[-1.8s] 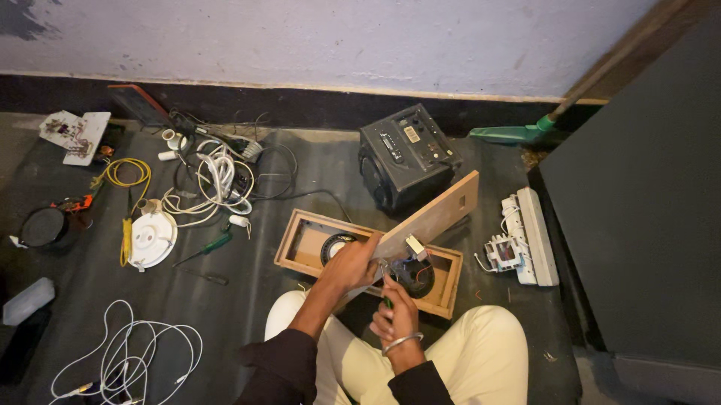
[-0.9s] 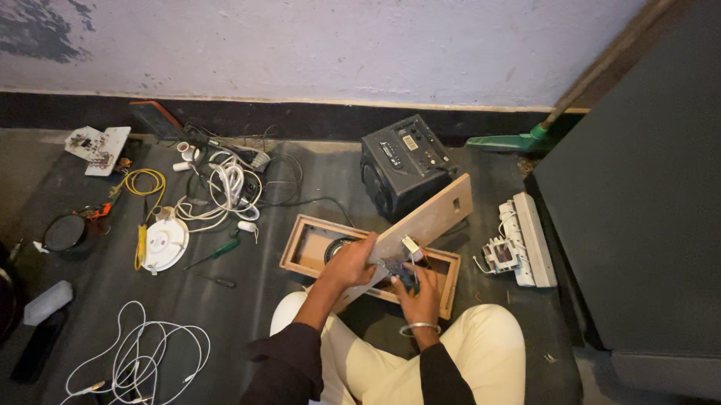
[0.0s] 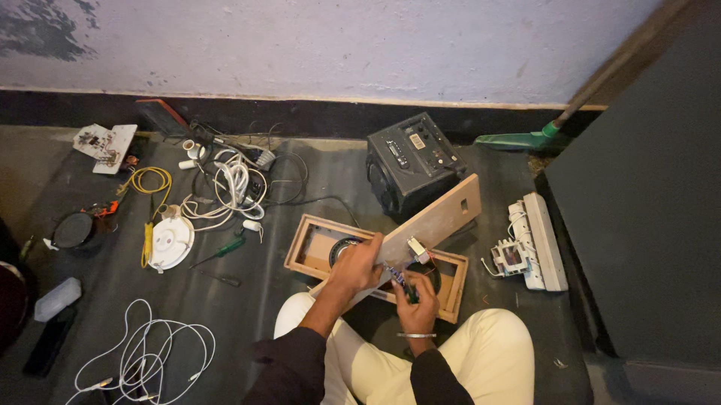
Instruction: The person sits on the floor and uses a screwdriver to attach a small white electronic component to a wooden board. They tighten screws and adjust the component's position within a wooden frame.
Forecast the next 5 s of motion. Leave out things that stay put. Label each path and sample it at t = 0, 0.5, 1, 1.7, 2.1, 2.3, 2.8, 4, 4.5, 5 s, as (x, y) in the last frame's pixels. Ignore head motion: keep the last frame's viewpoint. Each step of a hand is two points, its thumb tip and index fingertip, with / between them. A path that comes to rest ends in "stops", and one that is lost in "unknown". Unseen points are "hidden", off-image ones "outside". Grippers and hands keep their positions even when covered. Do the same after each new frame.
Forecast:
flat wooden back panel: (406, 241) (405, 239) (406, 240) (407, 240) (406, 241) (406, 240) (408, 239) (411, 239) (398, 252) (394, 259)
large green-handled screwdriver: (409, 290) (410, 288) (408, 288) (401, 292) (396, 293) (398, 292) (433, 285) (445, 276) (442, 290) (431, 289)
left hand: (380, 269)/(377, 245) (380, 269)/(380, 243) (381, 270)/(380, 244) (380, 270)/(380, 245) (381, 272)/(379, 246) (381, 273)/(380, 245) (382, 272)/(382, 249) (405, 252)/(406, 239) (398, 269)/(406, 251) (394, 291)/(390, 274)
right hand: (395, 283)/(405, 281) (395, 283)/(404, 272) (392, 283)/(401, 274) (391, 280)/(401, 279) (386, 284)/(395, 286) (388, 283)/(398, 285) (425, 270)/(427, 260) (426, 274)/(435, 254) (429, 278)/(434, 268) (429, 292)/(426, 285)

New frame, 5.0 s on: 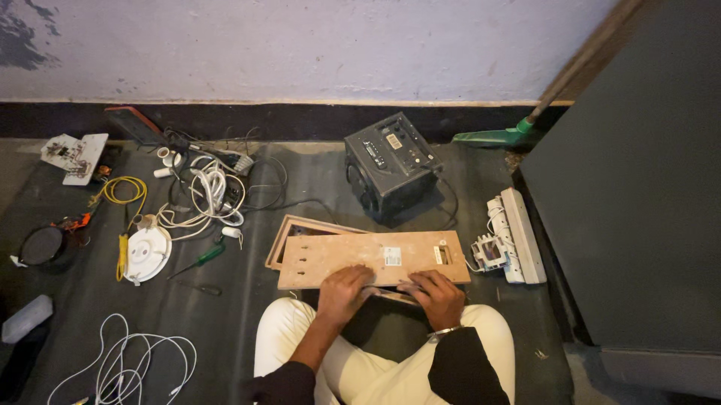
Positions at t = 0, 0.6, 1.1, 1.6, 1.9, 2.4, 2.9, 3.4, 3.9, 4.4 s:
flat wooden back panel: (374, 260) (378, 263) (379, 263) (391, 275) stops
large green-handled screwdriver: (411, 288) (420, 286) (420, 286) (424, 277) (422, 276) (423, 273) (423, 273) (425, 273) (439, 261) (414, 247)
left hand: (375, 292)/(371, 275) (366, 302)/(379, 227) (368, 301)/(379, 229) (385, 319)/(384, 242) (386, 319)/(378, 241) (395, 277)/(386, 261) (394, 264)/(385, 261) (391, 265)/(382, 258) (384, 264)/(383, 256) (385, 268)/(387, 255)
right hand: (410, 291)/(406, 284) (402, 292)/(417, 283) (406, 295)/(413, 286) (408, 281)/(424, 267) (418, 281)/(432, 267) (417, 273)/(421, 261) (417, 271)/(421, 261) (422, 276)/(429, 259) (434, 263)/(451, 252) (412, 251)/(415, 231)

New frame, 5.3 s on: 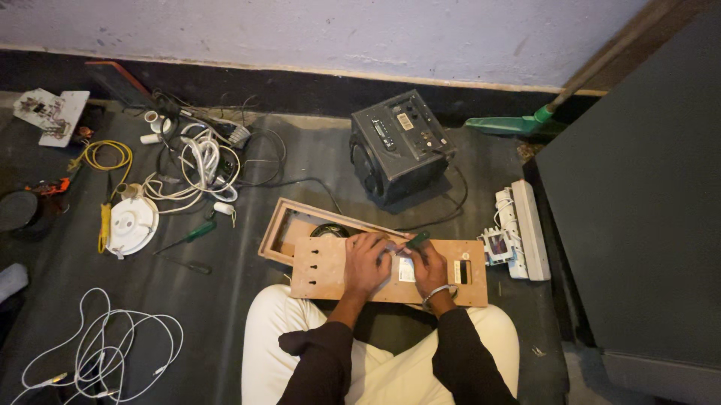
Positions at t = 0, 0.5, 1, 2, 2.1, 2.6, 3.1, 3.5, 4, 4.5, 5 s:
large green-handled screwdriver: (413, 243) (412, 243) (400, 246) (384, 254) (387, 255) (386, 246) (386, 250) (387, 248) (394, 247) (388, 253) (387, 248)
right hand: (411, 249)/(410, 235) (411, 250)/(410, 237) (404, 255)/(403, 243) (396, 259)/(398, 251) stops

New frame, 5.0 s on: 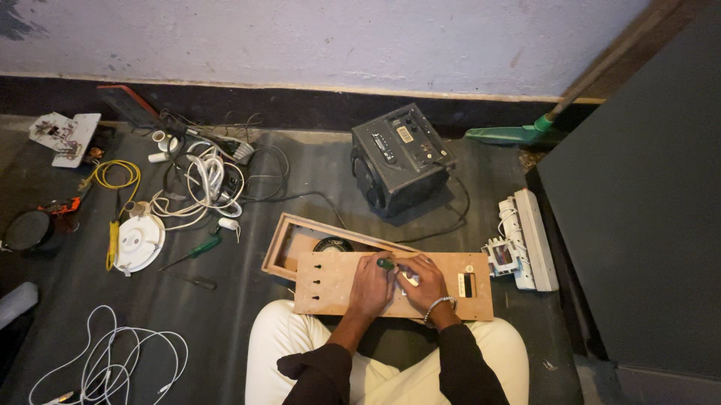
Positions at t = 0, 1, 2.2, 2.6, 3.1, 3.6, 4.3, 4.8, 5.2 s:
large green-handled screwdriver: (388, 264) (390, 263) (403, 255) (439, 250) (436, 248) (439, 249) (436, 259) stops
left hand: (395, 269)/(390, 259) (398, 270)/(392, 263) (388, 267)/(389, 256) (396, 277)/(394, 267) (397, 276)/(395, 267) (376, 256)/(371, 249) (407, 279)/(395, 264) stops
right hand: (399, 274)/(398, 264) (400, 272)/(401, 266) (401, 271)/(398, 263) (415, 257)/(415, 251) (412, 259)/(414, 252) stops

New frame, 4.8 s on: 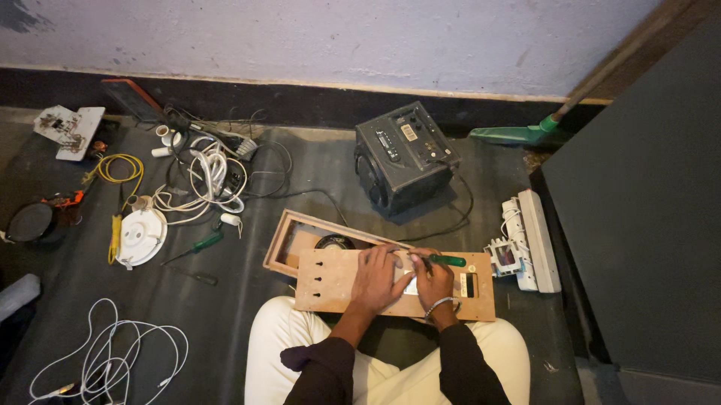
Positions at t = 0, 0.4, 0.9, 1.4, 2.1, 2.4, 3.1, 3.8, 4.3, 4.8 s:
flat wooden back panel: (395, 282) (395, 284) (394, 284) (396, 283) (397, 284) (395, 275) (395, 258) (397, 269) stops
large green-handled screwdriver: (439, 259) (439, 260) (437, 260) (440, 260) (439, 259) (451, 269) (448, 333) (466, 311) (453, 277) (448, 272)
left hand: (412, 277)/(398, 261) (412, 278)/(398, 261) (411, 278)/(397, 263) (412, 276)/(397, 266) (398, 338)/(397, 268) (375, 300)/(397, 256) (381, 274)/(392, 255) (382, 261)/(397, 234) (400, 254)/(397, 238) (402, 257)/(394, 224)
right hand: (415, 257)/(413, 253) (415, 257)/(413, 253) (413, 258)/(413, 254) (416, 258)/(414, 254) (416, 259)/(415, 254) (426, 262)/(426, 256) (437, 284)/(439, 285) (446, 270)/(448, 268) (429, 263)/(430, 255) (425, 263)/(426, 257)

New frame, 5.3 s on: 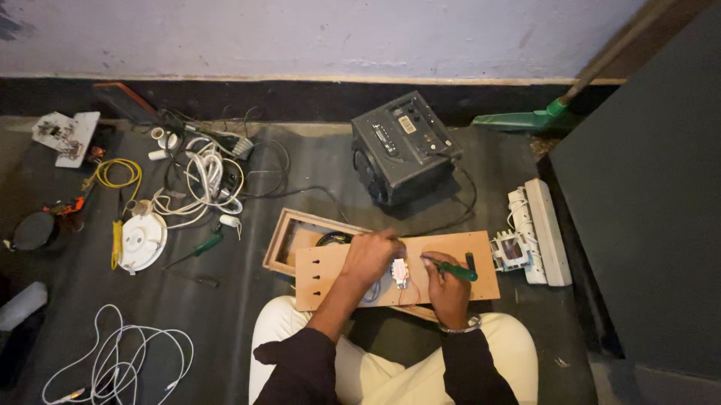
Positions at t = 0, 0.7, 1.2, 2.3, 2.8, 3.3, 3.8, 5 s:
flat wooden back panel: (395, 271) (393, 273) (394, 271) (395, 271) (404, 257) (405, 264) (398, 271) (393, 285)
large green-handled screwdriver: (449, 268) (448, 268) (448, 267) (449, 273) (445, 307) (432, 325) (430, 326) (427, 366)
left hand: (398, 255)/(400, 254) (394, 256)/(399, 249) (386, 258)/(398, 246) (387, 250)/(371, 240) (391, 240)/(385, 225) (386, 251)/(379, 235) (389, 272)/(363, 263) (391, 292)/(381, 287)
right hand: (426, 262)/(427, 257) (425, 261)/(425, 256) (424, 260)/(426, 256) (426, 263)/(427, 258) (426, 273)/(427, 267) (433, 281)/(425, 275) (424, 281)/(421, 276) (413, 311)/(419, 307)

